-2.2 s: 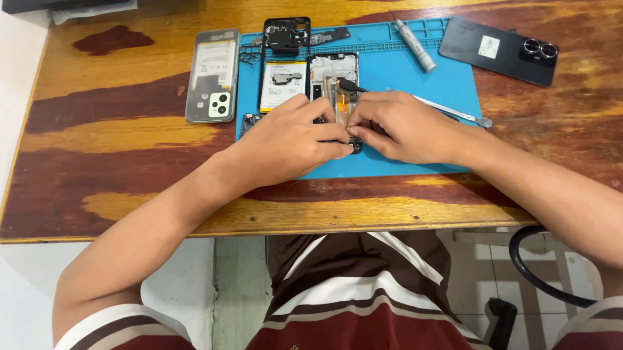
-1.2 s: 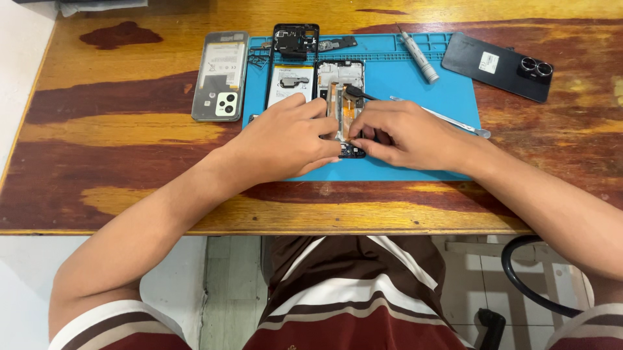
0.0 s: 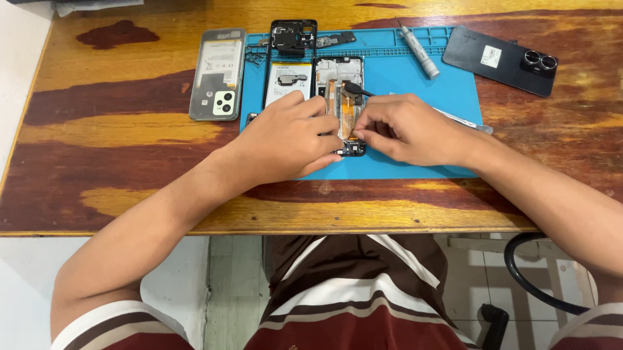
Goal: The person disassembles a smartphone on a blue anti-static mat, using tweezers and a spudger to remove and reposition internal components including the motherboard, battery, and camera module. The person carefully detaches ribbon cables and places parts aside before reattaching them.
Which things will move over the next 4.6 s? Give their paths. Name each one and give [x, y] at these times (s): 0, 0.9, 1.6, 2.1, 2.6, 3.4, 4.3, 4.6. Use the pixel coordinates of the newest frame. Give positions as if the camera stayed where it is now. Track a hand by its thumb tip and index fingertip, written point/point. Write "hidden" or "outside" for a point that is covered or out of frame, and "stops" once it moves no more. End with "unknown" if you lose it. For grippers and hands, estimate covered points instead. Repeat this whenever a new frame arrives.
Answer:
left hand: [336, 163]/[332, 147] [343, 164]/[340, 148] [348, 165]/[355, 139] [342, 162]/[355, 148] [334, 152]/[349, 147] [335, 155]/[339, 145] [333, 157]/[349, 147] [340, 173]/[355, 148]

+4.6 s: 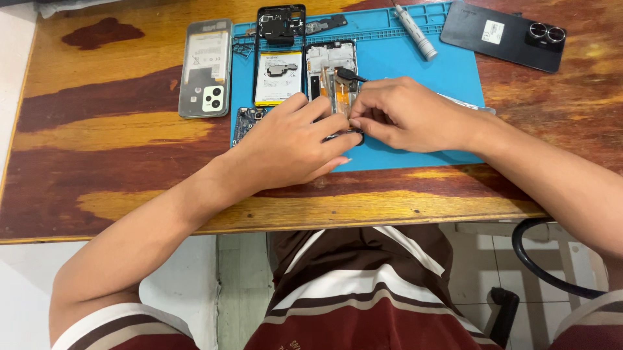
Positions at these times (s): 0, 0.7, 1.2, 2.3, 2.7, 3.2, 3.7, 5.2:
left hand: [336, 163]/[351, 137] [335, 151]/[354, 137] [338, 155]/[335, 139] [330, 153]/[330, 136] [332, 153]/[332, 139] [333, 155]/[333, 139] [333, 154]/[334, 140] [336, 165]/[330, 148]
right hand: [360, 127]/[358, 120] [362, 125]/[359, 119] [364, 125]/[362, 121] [362, 130]/[358, 124] [362, 132]/[348, 130] [360, 156]/[349, 130] [364, 146]/[346, 131] [383, 149]/[356, 140]

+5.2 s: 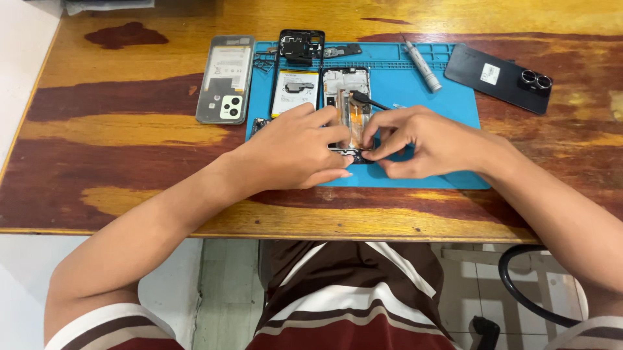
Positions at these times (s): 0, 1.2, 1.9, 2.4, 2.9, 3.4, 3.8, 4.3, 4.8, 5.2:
left hand: [344, 181]/[339, 165] [351, 187]/[343, 165] [357, 175]/[358, 162] [343, 164]/[365, 157] [344, 165]/[365, 155] [342, 175]/[363, 163] [350, 174]/[352, 160] [348, 172]/[342, 157] [343, 175]/[341, 158] [342, 175]/[340, 159]
right hand: [388, 169]/[364, 159] [396, 165]/[367, 164] [394, 164]/[364, 159] [388, 157]/[365, 157] [386, 157]/[364, 155] [387, 155]/[359, 151] [388, 158]/[361, 154] [387, 167]/[363, 160] [378, 170]/[362, 156] [376, 169]/[368, 155]

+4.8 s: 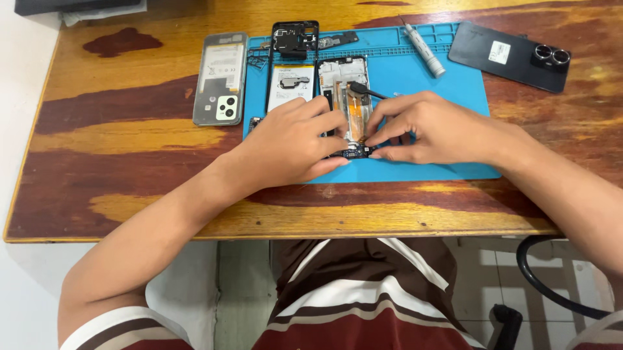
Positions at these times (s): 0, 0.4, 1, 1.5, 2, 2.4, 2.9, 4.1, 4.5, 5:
opened phone chassis with orange ribbon cables: [347, 106] [347, 106] [347, 106] [347, 106] [346, 120] [352, 117] [367, 149] stops
black cleaning brush: [375, 94] [375, 94] [375, 94] [375, 94] [407, 108] [404, 93] [408, 104] [402, 121] [392, 124] [390, 126]
left hand: [344, 168]/[341, 150] [343, 167]/[340, 151] [345, 162]/[341, 149] [346, 162]/[342, 150] [333, 182]/[314, 161] [350, 173]/[334, 107] [336, 191]/[352, 140] [339, 188]/[338, 160] [341, 183]/[336, 158] [338, 183]/[335, 162]
right hand: [381, 161]/[364, 146] [379, 160]/[371, 145] [374, 160]/[371, 146] [382, 151]/[381, 140] [404, 119]/[406, 106] [403, 105]/[401, 89] [407, 110]/[409, 100] [408, 131]/[384, 120] [400, 135]/[384, 126] [403, 137]/[382, 126]

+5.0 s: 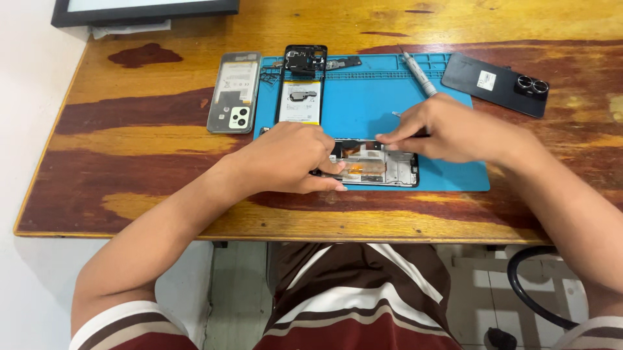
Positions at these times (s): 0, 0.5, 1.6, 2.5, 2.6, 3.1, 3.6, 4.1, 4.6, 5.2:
black cleaning brush: [387, 142] [375, 145] [408, 147] [381, 146] [380, 146] [421, 140] [423, 142] [409, 146] [391, 149] [392, 150]
right hand: [399, 152]/[379, 143] [381, 157]/[359, 143] [411, 160]/[394, 148] [391, 157]/[364, 148] [391, 153]/[369, 143] [423, 154]/[405, 140] [424, 155]/[401, 146] [408, 158]/[390, 143] [396, 163]/[379, 149] [395, 162]/[383, 151]

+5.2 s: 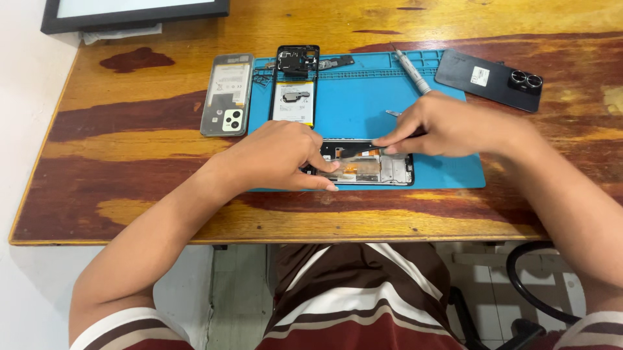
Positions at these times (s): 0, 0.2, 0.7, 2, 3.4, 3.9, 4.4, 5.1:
opened phone chassis with orange ribbon cables: [358, 162] [359, 163] [360, 162] [342, 151] [344, 142] stops
black cleaning brush: [387, 144] [416, 136] [425, 79] [398, 104] stops
left hand: [331, 191]/[333, 173] [331, 192]/[335, 172] [338, 189]/[344, 160] [337, 221]/[341, 191] [344, 208]/[359, 176] [343, 204]/[353, 177] [344, 200]/[343, 182] [342, 193]/[339, 180]
right hand: [391, 156]/[379, 145] [420, 146]/[411, 137] [425, 92]/[410, 74] [377, 215]/[370, 191] [378, 196]/[373, 180] [380, 194]/[372, 178] [382, 194]/[368, 180] [378, 197]/[366, 178]

